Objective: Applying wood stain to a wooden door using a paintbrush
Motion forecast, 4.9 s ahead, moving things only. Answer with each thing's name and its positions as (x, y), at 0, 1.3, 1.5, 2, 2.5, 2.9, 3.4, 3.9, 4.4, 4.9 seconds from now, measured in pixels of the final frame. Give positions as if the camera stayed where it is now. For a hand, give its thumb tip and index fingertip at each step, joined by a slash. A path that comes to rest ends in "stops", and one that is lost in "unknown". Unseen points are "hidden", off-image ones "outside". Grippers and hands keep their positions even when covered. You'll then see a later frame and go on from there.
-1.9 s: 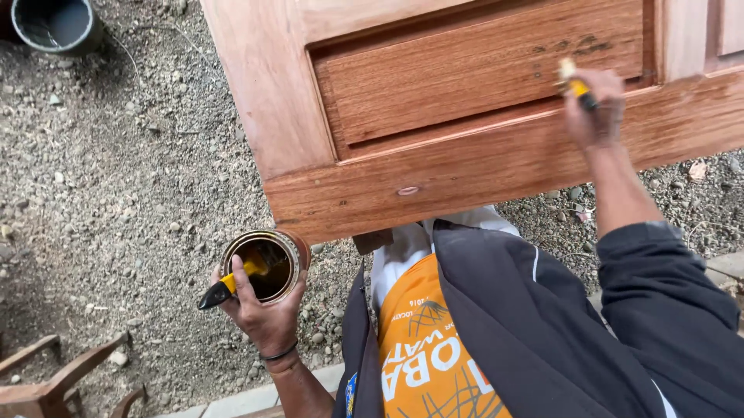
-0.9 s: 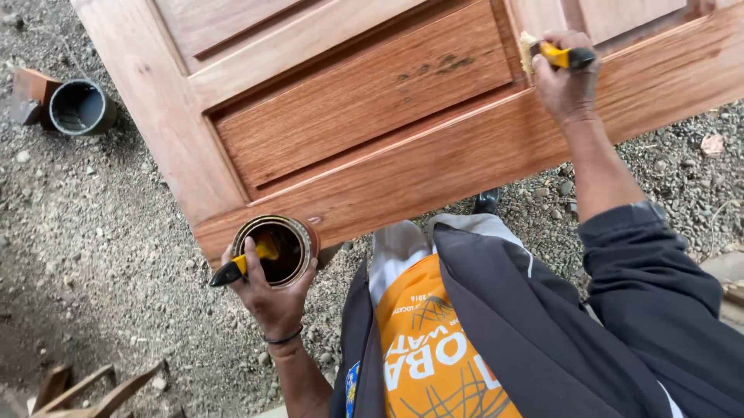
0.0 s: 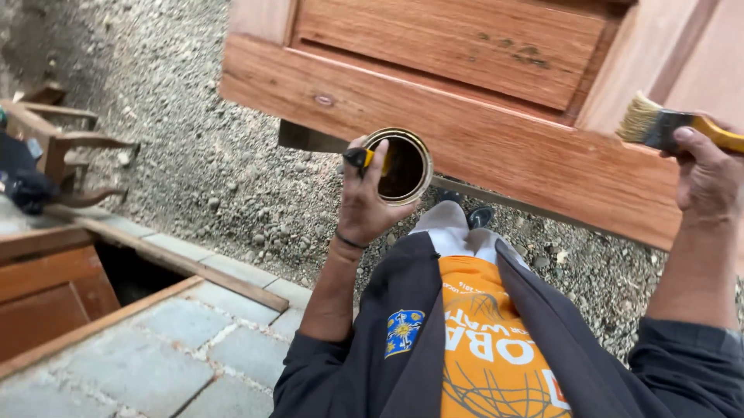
yellow and black paintbrush: (692, 130) (693, 24) (606, 142) (646, 113) (707, 50) (671, 141) (680, 99) outside (660, 26) (644, 87)
open can of wood stain: (395, 166) (427, 147) (433, 149) (443, 144) (459, 136) (480, 124) (487, 120) (483, 124) (471, 129) (458, 138)
yellow and black paintbrush: (366, 159) (397, 146) (403, 147) (412, 142) (428, 131) (449, 116) (454, 110) (451, 116) (440, 125) (427, 136)
left hand: (416, 200)/(383, 143) (454, 177)/(415, 125) (460, 178)/(421, 124) (470, 174)/(430, 121) (484, 168)/(447, 112) (501, 158)/(470, 96) (506, 154)/(473, 92) (506, 159)/(471, 98) (496, 162)/(460, 105) (484, 170)/(446, 116)
right hand: (680, 131)/(697, 116) (652, 30)/(665, 27) (600, 133)/(597, 125) (622, 121)/(625, 109) (680, 61)/(683, 48) (652, 145)/(644, 133) (661, 110)/(655, 95) outside (650, 25)/(663, 28) (651, 83)/(630, 86)

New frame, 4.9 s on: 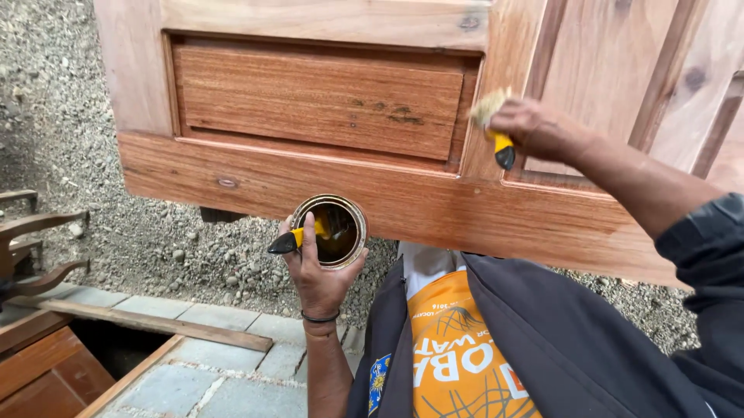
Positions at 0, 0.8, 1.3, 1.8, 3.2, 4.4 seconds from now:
yellow and black paintbrush: (500, 134) (555, 129) (538, 134) hidden (566, 194) (521, 146)
open can of wood stain: (329, 230) (359, 215) (365, 215) (356, 213) (344, 220) (347, 232)
yellow and black paintbrush: (298, 237) (321, 215) (329, 215) (322, 216) (313, 220) (317, 235)
left hand: (363, 249)/(309, 216) (386, 240)/(339, 193) (391, 242)/(346, 195) (385, 240)/(337, 194) (374, 245)/(328, 200) (382, 254)/(333, 215)
right hand: (506, 128)/(487, 134) (524, 145)/(530, 133) (527, 149)/(525, 149) unknown

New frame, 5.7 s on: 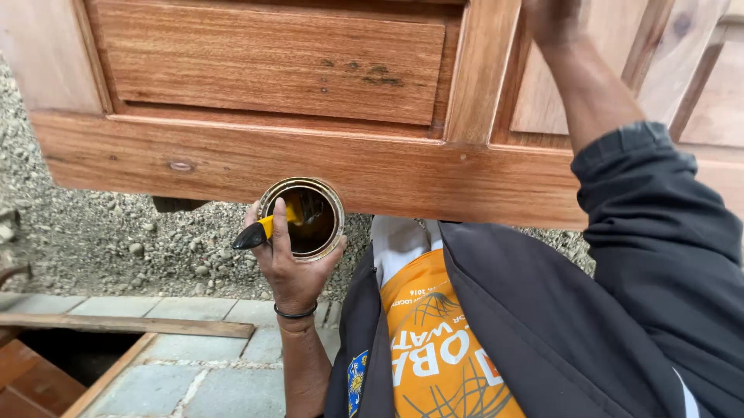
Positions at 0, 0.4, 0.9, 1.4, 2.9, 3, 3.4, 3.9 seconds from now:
yellow and black paintbrush: hidden (623, 92) (661, 52) (635, 114) hidden hidden (688, 116) (494, 252)
open can of wood stain: (302, 217) (344, 188) (385, 184) (391, 174) (364, 196) (363, 196) (383, 183) (414, 175)
yellow and black paintbrush: (266, 226) (307, 190) (352, 182) (356, 173) (329, 198) (328, 198) (343, 179) (407, 173)
left hand: (342, 237)/(279, 203) (380, 215)/(326, 168) (416, 211)/(374, 160) (420, 205)/(379, 151) (398, 224)/(350, 176) (396, 221)/(350, 174) (413, 213)/(374, 159) (441, 207)/(437, 158)
right hand: (526, 4)/(522, 2) (587, 110)/(590, 97) (645, 63)/(648, 59) (623, 118)/(613, 118) unknown

